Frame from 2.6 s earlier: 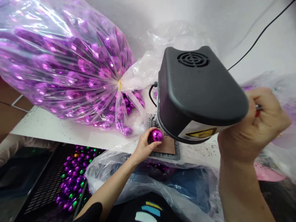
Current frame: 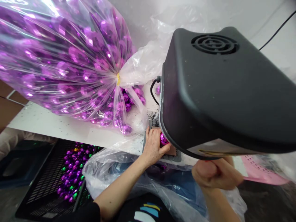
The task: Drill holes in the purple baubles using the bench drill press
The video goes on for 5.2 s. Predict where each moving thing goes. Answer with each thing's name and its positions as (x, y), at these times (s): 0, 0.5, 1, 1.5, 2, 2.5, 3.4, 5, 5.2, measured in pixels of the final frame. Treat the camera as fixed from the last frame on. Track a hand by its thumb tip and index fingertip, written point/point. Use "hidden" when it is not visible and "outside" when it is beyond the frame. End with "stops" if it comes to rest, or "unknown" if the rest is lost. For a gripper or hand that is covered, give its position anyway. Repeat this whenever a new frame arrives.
drill press feed lever with red grip: hidden hidden hidden hidden (285, 97) (278, 99) (284, 99) hidden hidden
purple faceted bauble: (164, 138) (165, 139) (150, 176) hidden hidden hidden hidden hidden hidden
purple faceted bauble: hidden hidden hidden hidden hidden (130, 124) (155, 135) (164, 138) (163, 138)
left hand: (170, 143)/(168, 135) (170, 144)/(167, 134) (134, 135)/(133, 127) (126, 126)/(129, 122) unknown
right hand: (192, 157)/(186, 151) (286, 106)/(251, 119) (262, 80)/(246, 99) (267, 79)/(244, 99) (260, 79)/(247, 99) (253, 81)/(241, 99) (268, 74)/(247, 99) unknown

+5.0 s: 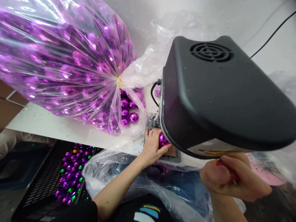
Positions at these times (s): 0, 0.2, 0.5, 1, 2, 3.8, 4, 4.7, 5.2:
drill press feed lever with red grip: hidden hidden hidden (245, 150) (287, 152) hidden hidden hidden (290, 129)
purple faceted bauble: (134, 117) (134, 117) (134, 117) (134, 117) (159, 136) (164, 140) (163, 139) (161, 160) hidden
left hand: (170, 145)/(169, 134) (170, 145)/(168, 135) (170, 145)/(168, 136) (167, 152)/(166, 140) (161, 135)/(159, 131) (170, 146)/(168, 137) (170, 145)/(168, 136) (167, 167)/(161, 147) (125, 123)/(124, 117)

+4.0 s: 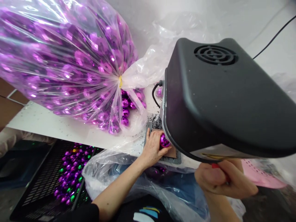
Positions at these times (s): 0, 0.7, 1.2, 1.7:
purple faceted bauble: (165, 141) (164, 159) hidden hidden
left hand: (172, 147)/(169, 137) (168, 168)/(162, 149) (126, 123)/(125, 117) (137, 129)/(136, 120)

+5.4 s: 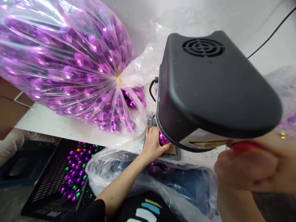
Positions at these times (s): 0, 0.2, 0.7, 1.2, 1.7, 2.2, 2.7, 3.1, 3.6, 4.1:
purple faceted bauble: (164, 138) (161, 147) (149, 155) hidden hidden hidden hidden hidden hidden hidden
purple faceted bauble: hidden hidden hidden hidden hidden hidden (134, 128) (140, 137) (149, 136) (157, 135)
left hand: (170, 142)/(166, 133) (163, 150)/(164, 139) (136, 110)/(140, 104) (144, 151)/(148, 143) (108, 126)/(97, 121) (126, 120)/(125, 113) (134, 132)/(137, 123) (137, 138)/(144, 129) (145, 132)/(151, 131) (160, 138)/(158, 129)
right hand: (229, 145)/(218, 136) (284, 103)/(232, 106) (270, 97)/(234, 110) (276, 95)/(237, 112) (265, 97)/(239, 112) (269, 97)/(239, 112) (264, 94)/(239, 110) (261, 82)/(235, 103) (262, 71)/(230, 98) (268, 70)/(234, 99)

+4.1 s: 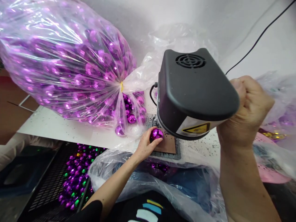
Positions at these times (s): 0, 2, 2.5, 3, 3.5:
drill press feed lever with red grip: hidden (220, 162) (215, 163) (230, 144) (253, 113)
purple faceted bauble: (157, 135) hidden hidden (165, 138) (164, 169)
right hand: (237, 76)/(219, 99) (204, 149)/(200, 150) (197, 149)/(196, 154) unknown

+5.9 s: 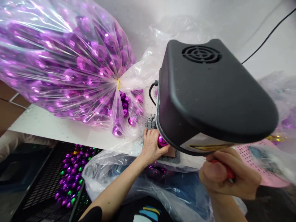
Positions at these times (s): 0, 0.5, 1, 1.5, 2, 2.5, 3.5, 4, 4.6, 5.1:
drill press feed lever with red grip: (225, 170) (218, 167) (244, 160) (275, 107) (274, 112) (273, 110) (272, 108) (272, 107) (270, 106) (268, 101)
purple faceted bauble: (163, 140) (164, 140) (163, 140) (152, 181) hidden hidden hidden hidden hidden hidden
purple faceted bauble: (133, 121) (133, 121) (133, 121) (133, 121) (130, 122) (75, 144) hidden hidden hidden hidden
purple faceted bauble: hidden hidden hidden hidden hidden hidden (138, 124) (139, 119) (139, 135) (151, 140)
left hand: (170, 145)/(166, 136) (170, 145)/(167, 136) (169, 144)/(165, 135) (139, 142)/(139, 132) (129, 119)/(131, 117) (75, 141)/(75, 137) (136, 127)/(140, 119) (143, 124)/(140, 112) (133, 133)/(139, 124) (154, 142)/(153, 133)
right hand: (203, 157)/(205, 155) (200, 160)/(202, 157) (213, 146)/(213, 137) (248, 95)/(234, 109) (253, 94)/(235, 109) unknown

